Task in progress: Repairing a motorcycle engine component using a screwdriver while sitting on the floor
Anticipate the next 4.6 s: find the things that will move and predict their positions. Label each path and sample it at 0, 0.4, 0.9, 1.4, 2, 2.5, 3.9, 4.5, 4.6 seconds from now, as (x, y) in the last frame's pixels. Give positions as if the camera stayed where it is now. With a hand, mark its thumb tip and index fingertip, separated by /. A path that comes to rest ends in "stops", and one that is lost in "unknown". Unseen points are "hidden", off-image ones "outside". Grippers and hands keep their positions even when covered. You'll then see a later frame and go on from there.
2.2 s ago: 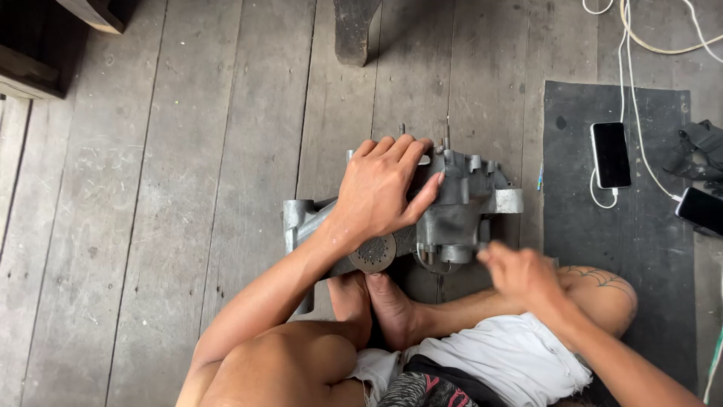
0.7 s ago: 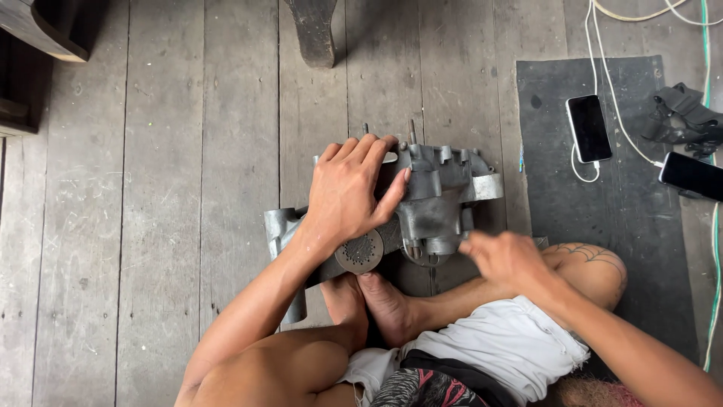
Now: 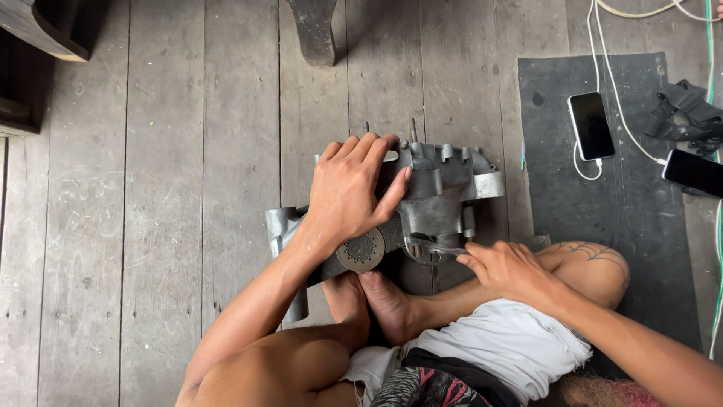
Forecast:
slim screwdriver-like hand tool: (445, 249) (449, 220) (445, 218) (442, 216) (433, 237) (437, 229) (441, 236) (459, 223) (477, 209)
right hand: (463, 256)/(476, 263) (468, 236)/(480, 245) (462, 234)/(474, 244) (459, 226)/(473, 237) (450, 246)/(462, 253) (450, 240)/(465, 250) (457, 247)/(472, 257) (470, 238)/(486, 251) (488, 225)/(499, 236)

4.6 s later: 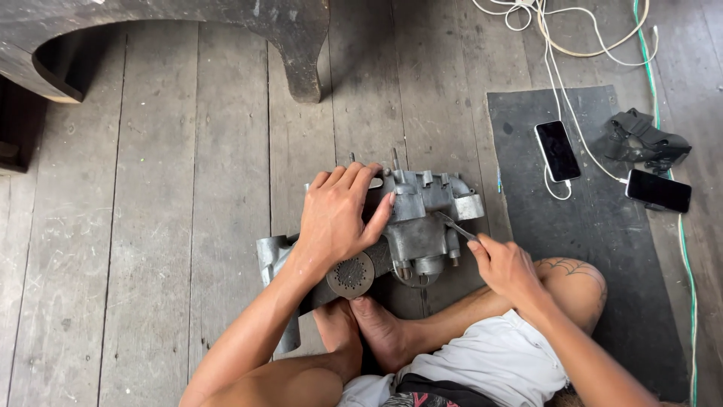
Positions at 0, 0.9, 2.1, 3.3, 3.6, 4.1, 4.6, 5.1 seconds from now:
slim screwdriver-like hand tool: (461, 231) (461, 219) (457, 214) (469, 220) (477, 226) (463, 231) (481, 221) (479, 226)
right hand: (472, 245)/(483, 257) (465, 230)/(463, 257) (462, 233)/(460, 262) (473, 231)/(473, 257) (482, 244)/(482, 266) (467, 250)/(469, 272) (483, 235)/(484, 261) (483, 241)/(483, 267)

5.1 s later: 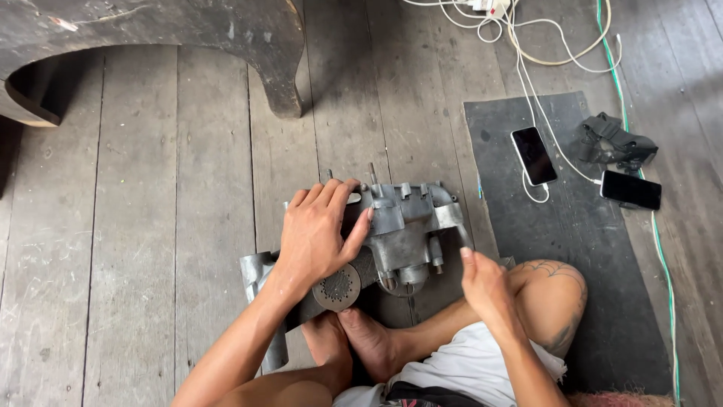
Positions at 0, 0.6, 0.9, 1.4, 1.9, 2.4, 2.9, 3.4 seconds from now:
slim screwdriver-like hand tool: (462, 234) (450, 240) (465, 237) (437, 265) (423, 280) (427, 266) (431, 246) (430, 259)
right hand: (466, 248)/(468, 274) (456, 256)/(457, 280) (472, 255)/(470, 280) (443, 284)/(455, 308) (432, 294)/(447, 315) (436, 279)/(453, 301) (440, 261)/(454, 278) (439, 270)/(455, 288)

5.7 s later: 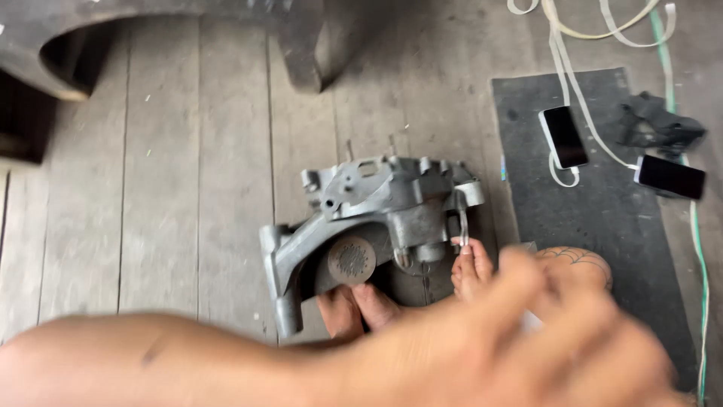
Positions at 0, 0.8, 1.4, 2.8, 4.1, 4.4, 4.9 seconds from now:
slim screwdriver-like hand tool: (463, 223) (462, 205) (458, 239) (463, 209) (464, 205) (460, 214) (464, 207)
left hand: outside/(610, 343) (414, 166)/(405, 159) stops
right hand: (467, 254)/(458, 242) (465, 228)/(449, 244) (464, 261)/(451, 281) (470, 233)/(459, 254) (469, 230)/(457, 255) (467, 238)/(456, 261) (467, 230)/(457, 254)

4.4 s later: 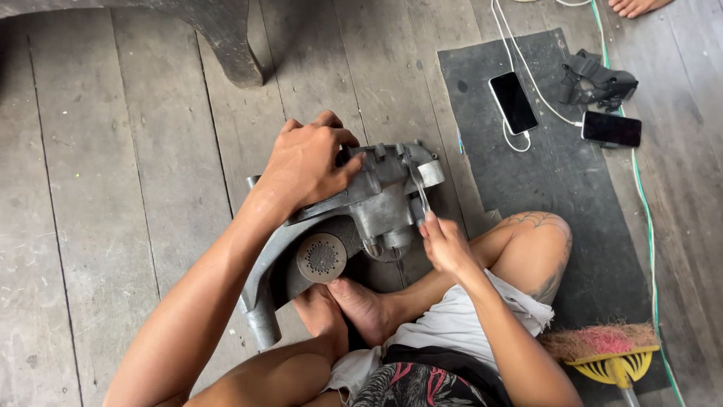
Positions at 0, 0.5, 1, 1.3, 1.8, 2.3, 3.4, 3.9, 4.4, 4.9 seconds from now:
slim screwdriver-like hand tool: (421, 194) (423, 187) (422, 201) (423, 187) (409, 206) (423, 190) (420, 204) (420, 209) (422, 183) (411, 194)
right hand: (432, 218)/(424, 242) (430, 210)/(424, 235) (429, 220)/(422, 245) (429, 207)/(422, 231) (418, 218)/(414, 245) (424, 209)/(417, 235) (423, 223)/(420, 249) (426, 223)/(422, 248) (427, 201)/(424, 229) (418, 205)/(419, 237)

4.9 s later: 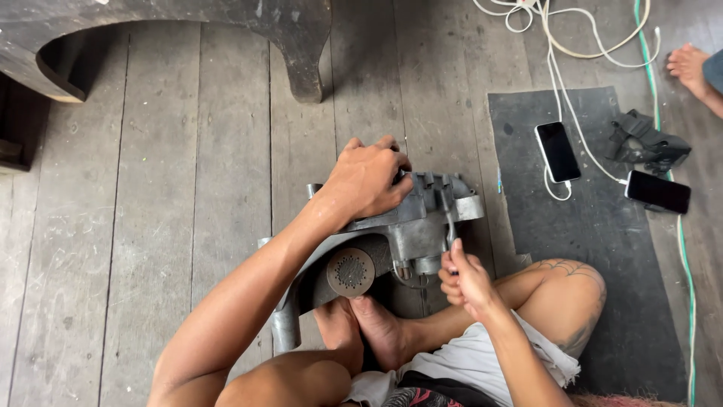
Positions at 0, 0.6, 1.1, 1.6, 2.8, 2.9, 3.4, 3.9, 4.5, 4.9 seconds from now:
slim screwdriver-like hand tool: (450, 224) (454, 225) (448, 227) (441, 221) (441, 211) (435, 227) (441, 217) (452, 224) (452, 226) (441, 232)
left hand: (408, 177)/(405, 171) (406, 178)/(405, 172) (406, 177)/(405, 170) (418, 203)/(404, 158) (409, 226)/(400, 172) stops
right hand: (455, 236)/(451, 268) (457, 242)/(450, 273) (455, 238)/(447, 270) (449, 238)/(446, 272) (449, 235)/(445, 271) (443, 242)/(440, 282) (449, 237)/(446, 273) (456, 246)/(452, 276) (454, 249)/(448, 281) (449, 255)/(443, 286)

